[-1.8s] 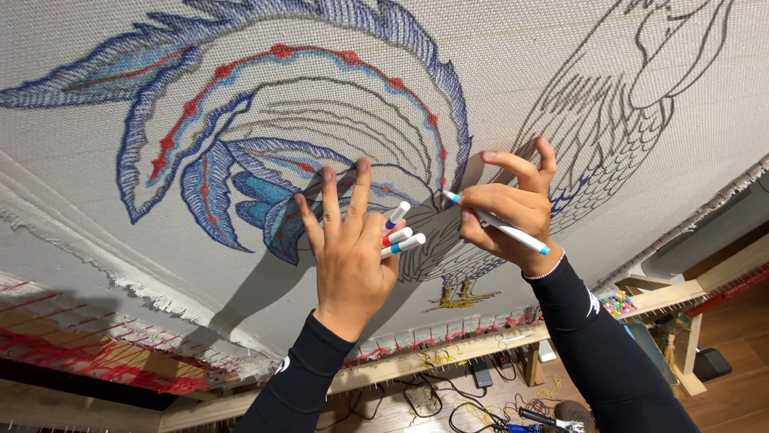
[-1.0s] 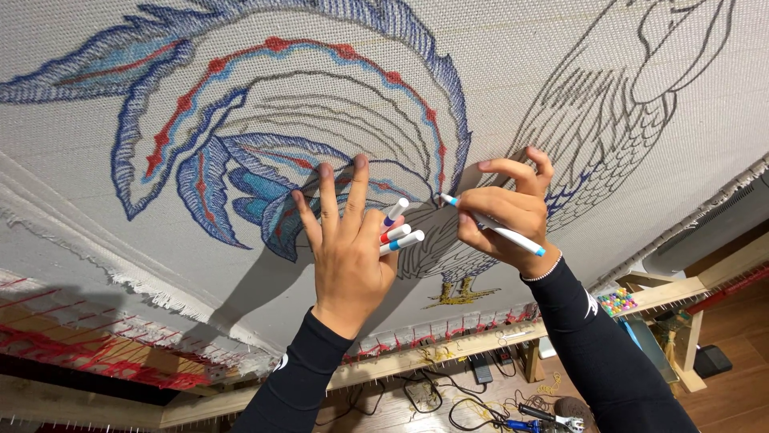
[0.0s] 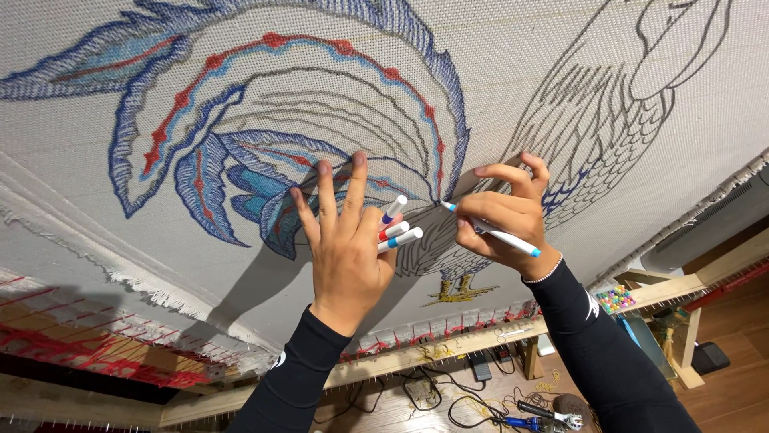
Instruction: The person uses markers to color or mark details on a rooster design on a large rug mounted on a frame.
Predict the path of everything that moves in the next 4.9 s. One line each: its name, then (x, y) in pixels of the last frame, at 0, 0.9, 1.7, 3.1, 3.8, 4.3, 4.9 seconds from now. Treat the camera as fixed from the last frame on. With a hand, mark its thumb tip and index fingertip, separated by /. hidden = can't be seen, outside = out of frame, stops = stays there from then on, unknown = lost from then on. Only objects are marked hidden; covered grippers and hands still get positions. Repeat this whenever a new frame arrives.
bunch of three white markers (navy, red, blue bands): (395, 226) (396, 226) (396, 227) (396, 227) (397, 228) (396, 228) (430, 255)
left hand: (393, 221)/(375, 236) (396, 219)/(375, 234) (395, 220)/(376, 237) (395, 219)/(376, 235) (397, 219)/(377, 236) (396, 221)/(376, 235) (414, 257)/(405, 254)

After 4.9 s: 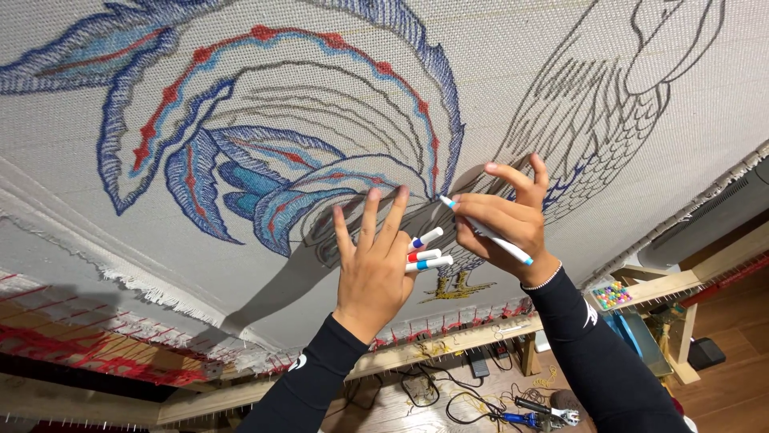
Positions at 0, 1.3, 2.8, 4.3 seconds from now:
white marker with light blue ends: (487, 230) (488, 220) (490, 219) (491, 211)
right hand: (459, 216)/(457, 208) (459, 206)/(459, 197) (460, 202)/(462, 193) (462, 194)/(463, 185)

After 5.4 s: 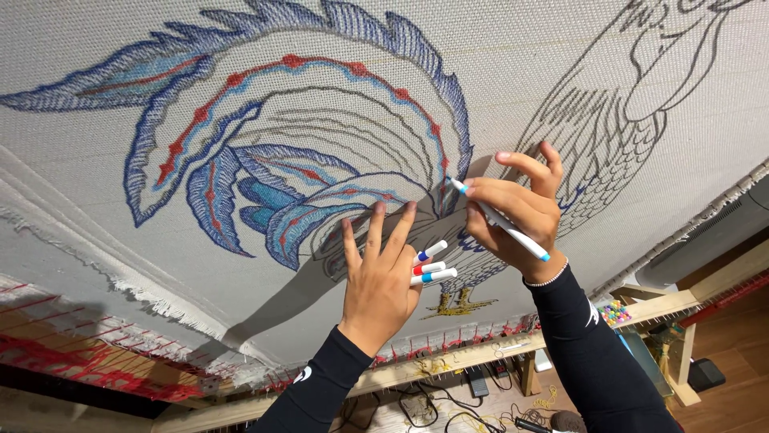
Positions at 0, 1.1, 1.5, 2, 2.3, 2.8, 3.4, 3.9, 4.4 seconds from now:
white marker with light blue ends: (499, 219) (502, 209) (504, 210) (504, 208) (507, 207) (507, 206) (509, 207) (511, 210) (508, 201)
right hand: (468, 201)/(471, 191) (473, 189)/(476, 182) (474, 191)/(477, 183) (472, 190)/(475, 181) (476, 185)/(477, 180) (475, 184)/(476, 177) (478, 185)/(479, 178) (479, 190)/(480, 182) (473, 179)/(476, 173)

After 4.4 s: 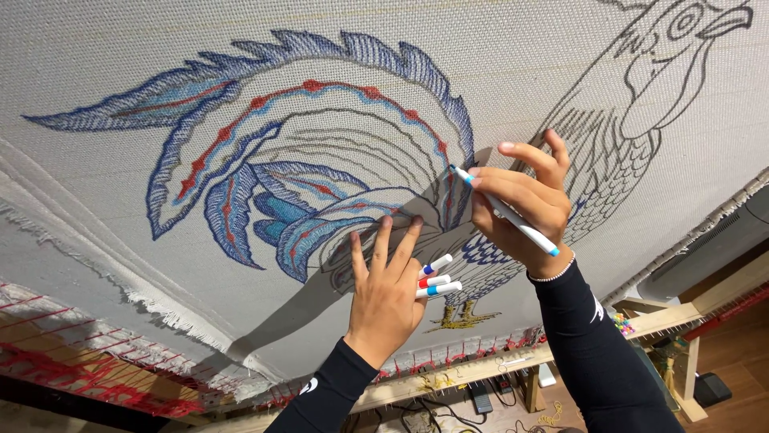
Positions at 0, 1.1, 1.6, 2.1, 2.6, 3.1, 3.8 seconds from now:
white marker with light blue ends: (506, 210) (505, 200) (505, 197) (504, 194) (505, 192) (505, 192) (511, 199)
right hand: (473, 189)/(475, 184) (472, 180)/(475, 171) (472, 173)/(475, 168) (471, 171)/(474, 163) (472, 169)/(472, 163) (466, 170)/(472, 161) (479, 175)/(478, 171)

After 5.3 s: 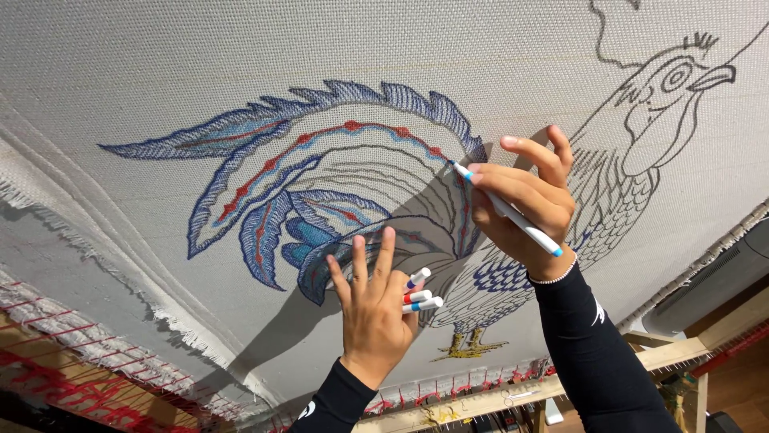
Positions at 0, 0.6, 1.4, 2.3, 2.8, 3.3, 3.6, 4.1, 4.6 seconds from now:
white marker with light blue ends: (507, 209) (511, 209) (507, 204) (508, 202) (504, 199) (499, 200) (498, 201) (509, 205) (496, 196)
right hand: (474, 185)/(475, 179) (479, 187)/(481, 179) (472, 181)/(475, 173) (473, 178)/(476, 171) (468, 175)/(473, 168) (465, 171)/(467, 165) (463, 173)/(465, 169) (473, 177)/(475, 173) (461, 174)/(461, 165)

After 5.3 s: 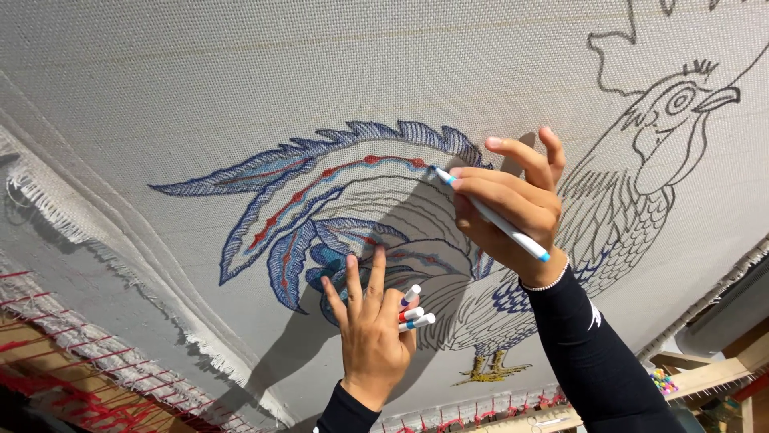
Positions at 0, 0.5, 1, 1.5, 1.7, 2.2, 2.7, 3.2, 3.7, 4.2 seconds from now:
white marker with light blue ends: (491, 214) (496, 215) (488, 213) (485, 208) (482, 207) (477, 209) (475, 208) (486, 211) (474, 209) (464, 210)
bunch of three white markers (navy, red, blue bands): (413, 309) (384, 299) stops
left hand: (407, 310)/(403, 311) (388, 297)/(375, 295) (387, 297)/(373, 296) (387, 302)/(373, 297) (386, 302)/(373, 299) (385, 304)/(373, 297) (385, 307)/(374, 300) (386, 305)/(374, 299) (381, 309)/(373, 302) (380, 312)/(372, 305)
right hand: (457, 191)/(457, 184) (467, 188)/(464, 185) (455, 189)/(455, 182) (456, 185)/(452, 178) (451, 187)/(449, 176) (444, 193)/(444, 178) (434, 201)/(440, 176) (454, 188)/(452, 180) (440, 189)/(438, 177) (431, 190)/(428, 180)

